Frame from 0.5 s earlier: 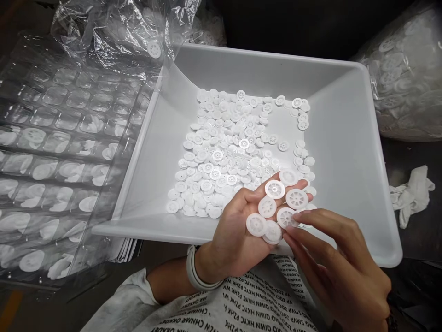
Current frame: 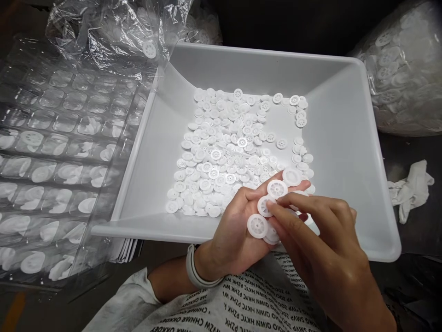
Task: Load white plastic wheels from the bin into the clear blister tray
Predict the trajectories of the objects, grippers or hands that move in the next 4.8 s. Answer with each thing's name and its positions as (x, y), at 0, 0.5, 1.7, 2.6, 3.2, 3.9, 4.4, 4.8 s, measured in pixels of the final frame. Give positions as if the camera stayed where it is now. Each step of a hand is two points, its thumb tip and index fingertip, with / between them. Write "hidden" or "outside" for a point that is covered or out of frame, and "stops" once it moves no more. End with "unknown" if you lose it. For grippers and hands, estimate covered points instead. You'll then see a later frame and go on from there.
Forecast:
white plastic wheel: (291, 176) (287, 172) (289, 173) (281, 170) (284, 171) (287, 174) (288, 173) (291, 175)
white plastic wheel: (277, 189) (275, 185) (277, 187) (270, 183) (272, 184) (274, 185) stops
white plastic wheel: (300, 195) (295, 194) (302, 195) (292, 189) (295, 191) (298, 194) (298, 195) (318, 199)
white plastic wheel: (266, 206) hidden (344, 227) hidden hidden hidden hidden hidden
white plastic wheel: (272, 234) (271, 229) (272, 231) (269, 225) (269, 227) (271, 229) stops
white plastic wheel: (285, 215) (285, 215) (287, 217) (334, 212) (333, 206) (334, 203) (336, 204) (345, 202)
left hand: (267, 189)/(289, 172) (263, 184)/(286, 167) (265, 184)/(287, 167) (258, 183)/(276, 167) (259, 183)/(275, 169) (264, 185)/(280, 170) (265, 185)/(280, 169) (265, 186)/(281, 173)

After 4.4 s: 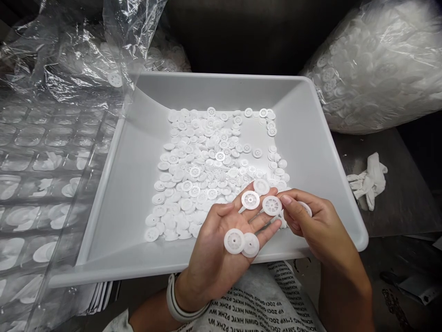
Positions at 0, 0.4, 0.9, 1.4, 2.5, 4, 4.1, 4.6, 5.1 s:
white plastic wheel: (272, 205) (290, 206) hidden hidden hidden hidden hidden hidden hidden
white plastic wheel: (234, 241) (236, 243) (234, 241) (241, 242) (240, 237) (260, 219) stops
white plastic wheel: (250, 244) (252, 246) (250, 244) (273, 224) (275, 202) stops
left hand: (239, 201)/(255, 181) (239, 202)/(256, 184) (237, 199)/(254, 182) (239, 202)/(256, 183) (239, 201)/(255, 183) (246, 200)/(258, 179) (248, 202)/(257, 178) (256, 208)/(260, 179) (255, 209)/(256, 180)
right hand: (281, 198)/(271, 203) (291, 199)/(288, 206) (271, 259)/(261, 243) (272, 231)/(268, 229) (277, 218)/(281, 199) (274, 240)/(259, 223) (273, 240)/(259, 223) (272, 239)/(261, 225) (283, 242)/(278, 231)

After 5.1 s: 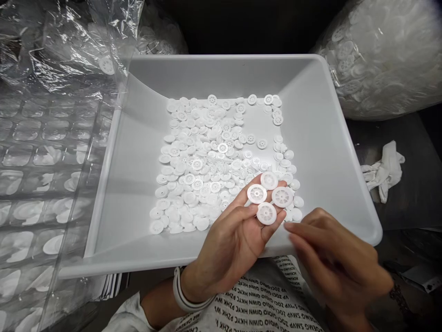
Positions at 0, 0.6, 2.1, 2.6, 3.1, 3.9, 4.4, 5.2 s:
white plastic wheel: (269, 181) (272, 181) (270, 182) (278, 186) (281, 191) (266, 187) (247, 179) (240, 184)
white plastic wheel: (257, 194) (259, 195) (256, 196) (262, 200) (266, 203) (255, 201) (238, 193) (236, 198)
white plastic wheel: (267, 213) (268, 216) (351, 199) (316, 210) (311, 193) (332, 203) (309, 214) (300, 217)
white plastic wheel: (282, 196) (285, 199) (282, 201) (289, 207) (292, 211) (282, 204) (262, 190) (250, 207)
left hand: (261, 203)/(261, 172) (266, 206)/(268, 175) (249, 195)/(264, 176) (253, 198)/(270, 179) (257, 200)/(276, 181) (252, 196)/(267, 176) (245, 192)/(244, 166) (236, 187)/(239, 171)
right hand: (291, 237)/(287, 227) (342, 203)/(350, 202) (347, 191)/(347, 196) (311, 187)/(300, 185) (285, 189)/(282, 194) (326, 176)/(314, 182) (316, 217)/(319, 183) (307, 214)/(306, 179)

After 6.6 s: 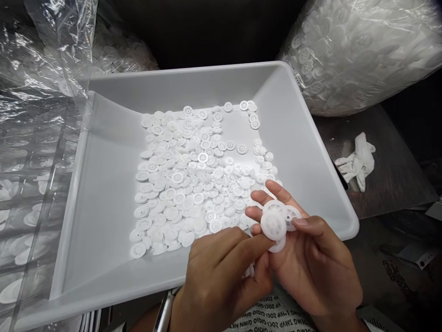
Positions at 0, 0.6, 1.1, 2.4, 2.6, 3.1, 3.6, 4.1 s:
white plastic wheel: hidden hidden hidden hidden (203, 211) (207, 214) (211, 213) (212, 212)
white plastic wheel: hidden hidden hidden hidden (215, 221) (221, 229) (221, 231) (214, 234)
right hand: (296, 216)/(276, 188) (298, 205)/(272, 182) (278, 219)/(278, 185) unknown

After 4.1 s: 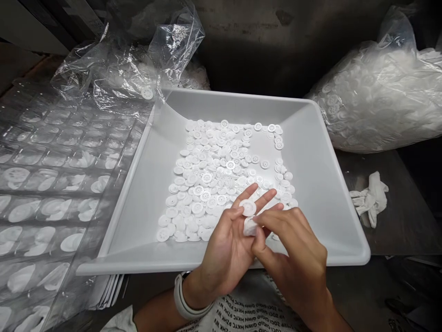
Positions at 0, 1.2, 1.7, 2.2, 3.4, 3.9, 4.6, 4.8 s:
white plastic wheel: (247, 208) (260, 202) (257, 200) (259, 203) (257, 200) stops
white plastic wheel: hidden hidden hidden hidden (295, 225) (290, 224) (299, 224) (307, 222)
left hand: (244, 204)/(256, 186) (255, 209)/(262, 192) (250, 208)/(257, 192) (250, 210)/(260, 193) (245, 205)/(260, 191) (245, 206)/(261, 190) (243, 205)/(253, 191) (242, 203)/(257, 189)
right hand: (260, 231)/(252, 228) (279, 223)/(276, 213) (283, 220)/(278, 209) (284, 233)/(277, 234) (287, 231)/(287, 219) (289, 231)/(285, 219) (297, 222)/(292, 218) (303, 218)/(297, 216)

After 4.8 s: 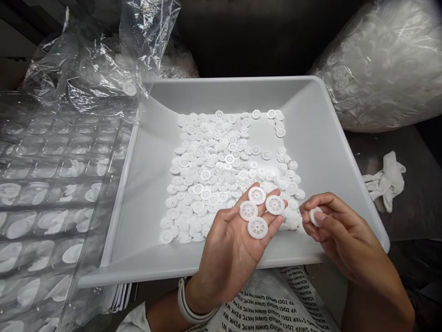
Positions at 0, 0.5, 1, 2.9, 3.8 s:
left hand: (243, 201)/(259, 183) (234, 198)/(256, 185) (244, 205)/(250, 188) (279, 227)/(275, 188) (247, 198)/(268, 184)
right hand: (312, 212)/(305, 210) (286, 227)/(287, 239) (284, 223)/(294, 240) (302, 201)/(274, 172) (256, 229)/(241, 193)

